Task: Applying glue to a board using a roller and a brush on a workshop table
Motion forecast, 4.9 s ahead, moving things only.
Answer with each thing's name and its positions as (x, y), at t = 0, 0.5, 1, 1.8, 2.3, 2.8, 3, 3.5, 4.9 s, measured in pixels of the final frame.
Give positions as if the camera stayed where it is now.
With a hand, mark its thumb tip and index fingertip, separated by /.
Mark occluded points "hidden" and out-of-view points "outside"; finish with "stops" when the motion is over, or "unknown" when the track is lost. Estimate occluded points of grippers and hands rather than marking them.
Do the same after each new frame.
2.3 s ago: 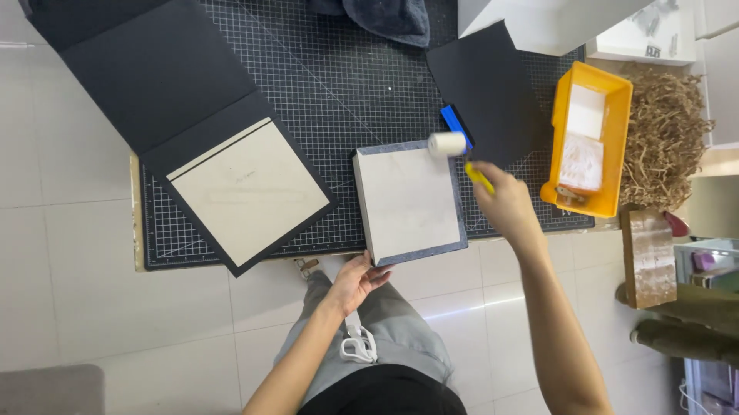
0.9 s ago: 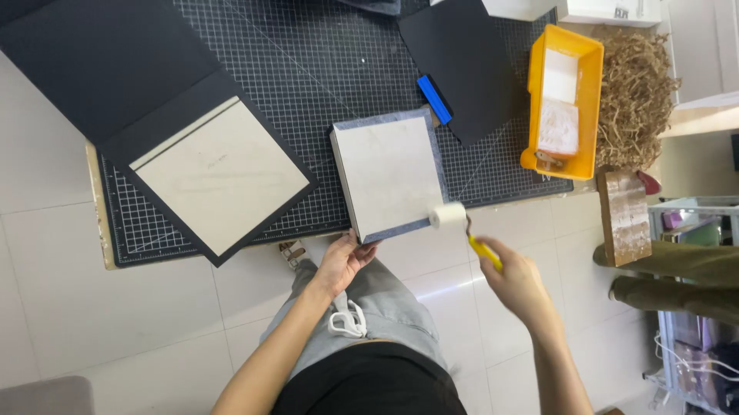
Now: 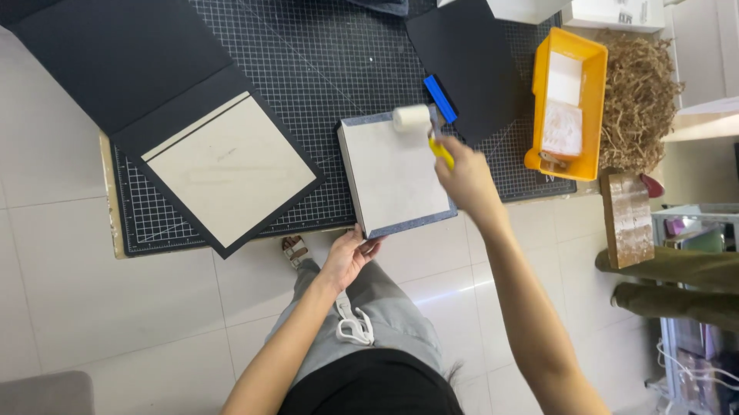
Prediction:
paint roller with yellow handle: (431, 131) (431, 200) (410, 223) (367, 147) (413, 218) (446, 206) (492, 197) (382, 115) (586, 150)
gray board box with dark edging: (397, 174) (390, 174) (388, 175) (391, 172) (393, 170) (409, 169) (412, 166) (415, 171) (431, 148)
left hand: (359, 221)/(368, 229) (359, 220)/(368, 225) (359, 222)/(368, 228) (362, 222)/(371, 228) (358, 221)/(366, 230) (356, 222)/(367, 228) (355, 222)/(367, 226) (350, 229)/(362, 230) (344, 219)/(357, 213)
right hand: (439, 159)/(434, 142) (442, 230)/(440, 213) (418, 258)/(415, 237) (374, 182)/(370, 159) (442, 244)/(424, 228) (482, 206)/(462, 204) (530, 197)/(510, 191) (416, 117)/(398, 110) (548, 100)/(545, 85)

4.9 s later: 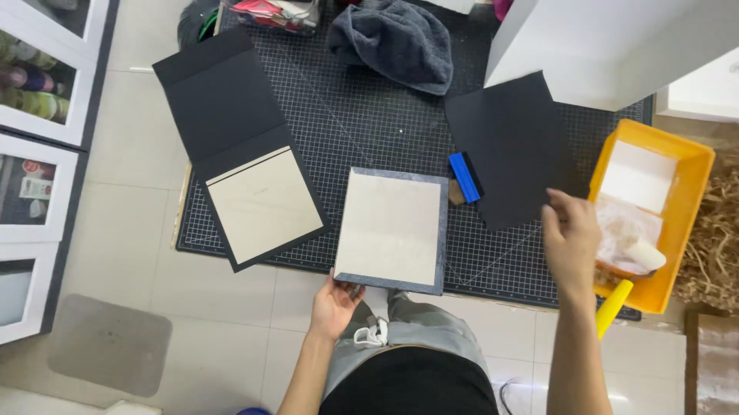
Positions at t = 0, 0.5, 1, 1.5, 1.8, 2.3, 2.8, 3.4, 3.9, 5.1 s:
white plastic glue bottle: hidden outside outside outside (360, 19) (385, 64) (371, 53) (401, 18) outside (550, 68)
black bottle cap: hidden outside outside outside outside (293, 82) (336, 96) stops
left hand: (333, 269)/(346, 267) (335, 260)/(346, 256) (329, 244)/(345, 231) unknown
right hand: (549, 208)/(549, 191) (493, 189)/(489, 175) (419, 50)/(423, 31) (427, 13)/outside (362, 55)/outside (394, 100)/(387, 41) (386, 89)/(398, 9) (425, 53)/(394, 2) (593, 268)/(593, 252) (679, 393)/(679, 371)

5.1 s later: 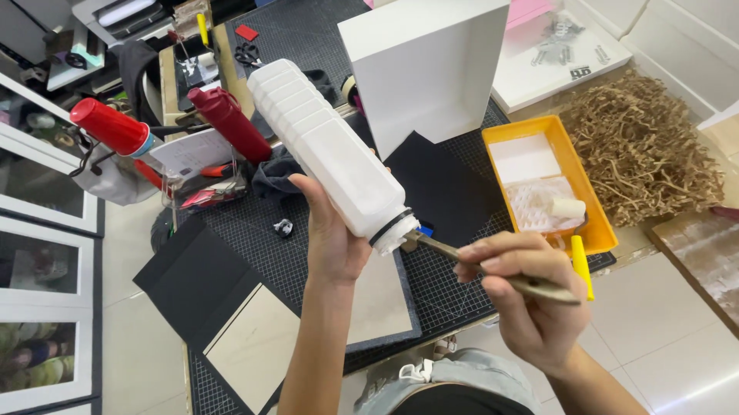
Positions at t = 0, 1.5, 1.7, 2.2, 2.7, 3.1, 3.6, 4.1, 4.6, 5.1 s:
white plastic glue bottle: (331, 153) (360, 188) (355, 187) (343, 186) (330, 181) (338, 193) (322, 183) (338, 188) (335, 188) (262, 215)
thin wooden paintbrush: (491, 267) (485, 235) (492, 229) (492, 233) (488, 249) (516, 263) (462, 264) (471, 224) (458, 236) (427, 241)
left hand: (294, 180)/(356, 139) (337, 172)/(375, 184) (329, 174)/(367, 182) (317, 179)/(355, 180) (313, 182)/(346, 180) (302, 197)/(340, 168) (299, 209)/(337, 167) (325, 193)/(343, 178) (337, 191)/(330, 184) (248, 219)/(269, 205)
right hand: (498, 282)/(495, 269) (522, 217)/(505, 223) (541, 210)/(522, 217) (535, 210)/(516, 218) (543, 233)/(520, 236) (571, 267)/(560, 265) (451, 271)/(452, 258) (481, 209)/(466, 221) (474, 222)/(466, 230) (459, 233)/(452, 240)

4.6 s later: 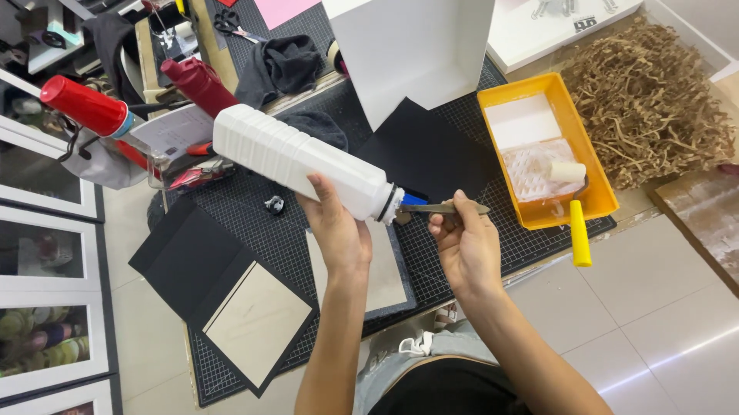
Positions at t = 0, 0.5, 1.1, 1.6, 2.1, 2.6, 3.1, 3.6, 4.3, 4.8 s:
white plastic glue bottle: (306, 163) (236, 194) (267, 195) (209, 170) (162, 73) (228, 137) (237, 142) (245, 137) (317, 119) (330, 133)
thin wooden paintbrush: (442, 209) (413, 215) (405, 250) (409, 258) (414, 256) (350, 209) (341, 231) (323, 257) (406, 274) (413, 284)
left hand: (304, 166)/(303, 159) (219, 199)/(244, 184) (241, 198)/(282, 186) (171, 168)/(218, 154) (70, 66)/(151, 29) (186, 143)/(248, 123) (196, 153)/(247, 130) (217, 150)/(253, 132) (301, 112)/(325, 115) (316, 130)/(336, 135)
right hand: (459, 194)/(450, 202) (445, 205)/(438, 213) (427, 230)/(424, 239) (434, 243)/(428, 250) (443, 242)/(434, 247) (367, 204)/(376, 203) (354, 237)/(368, 228) (334, 283)/(345, 264) (426, 267)/(422, 266) (437, 278)/(432, 278)

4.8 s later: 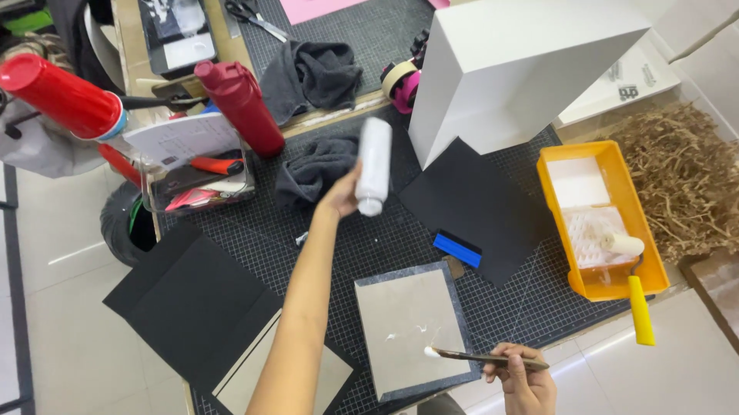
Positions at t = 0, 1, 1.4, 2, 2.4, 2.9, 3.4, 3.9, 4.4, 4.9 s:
gray board box with dark edging: (416, 331) (416, 331) (416, 331) (416, 331) (416, 331) (416, 331) (416, 331) (416, 331) (427, 341) (431, 341)
thin wooden paintbrush: (486, 359) (484, 364) (475, 361) (475, 365) (481, 368) (481, 369) (479, 361) (478, 344) (491, 327) (435, 333)
dark gray towel: (315, 171) (315, 171) (316, 162) (232, 133) (283, 194) (311, 195) (292, 183) (316, 187) stops
left hand: (363, 162)/(379, 168) (370, 167)/(360, 146) (331, 186)/(332, 164) (161, 106)/(145, 83) (291, 149)/(289, 145) (356, 234)/(376, 239) (318, 202)/(329, 198) (313, 390)/(323, 381) outside/(393, 412) outside
right hand: (516, 357)/(508, 355) (515, 365)/(505, 363) (506, 358)/(497, 357) (508, 365)/(498, 362) (514, 369)/(503, 367) (514, 369)/(503, 368) (512, 359)/(502, 361) (518, 330)/(499, 337) (521, 310)/(508, 321) (444, 319)/(444, 321)

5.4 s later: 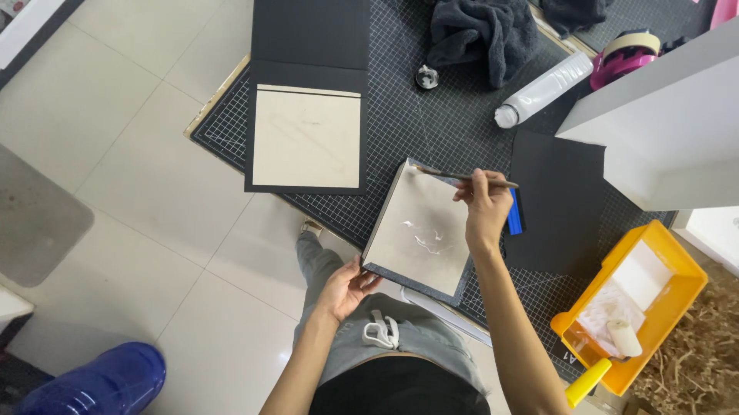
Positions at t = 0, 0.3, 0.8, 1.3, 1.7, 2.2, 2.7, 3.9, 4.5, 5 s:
thin wooden paintbrush: (464, 178) (489, 189) (526, 212) (517, 256) (507, 288) (453, 270) (435, 225) (517, 272) (526, 231) (421, 258)
right hand: (480, 169)/(476, 175) (506, 183)/(502, 189) (542, 210)/(536, 214) (536, 253)/(531, 256) (522, 283)/(516, 285) (460, 261)/(458, 268) (443, 214)/(441, 220) (530, 264)/(525, 269) (533, 224)/(531, 230) (429, 250)/(427, 250)

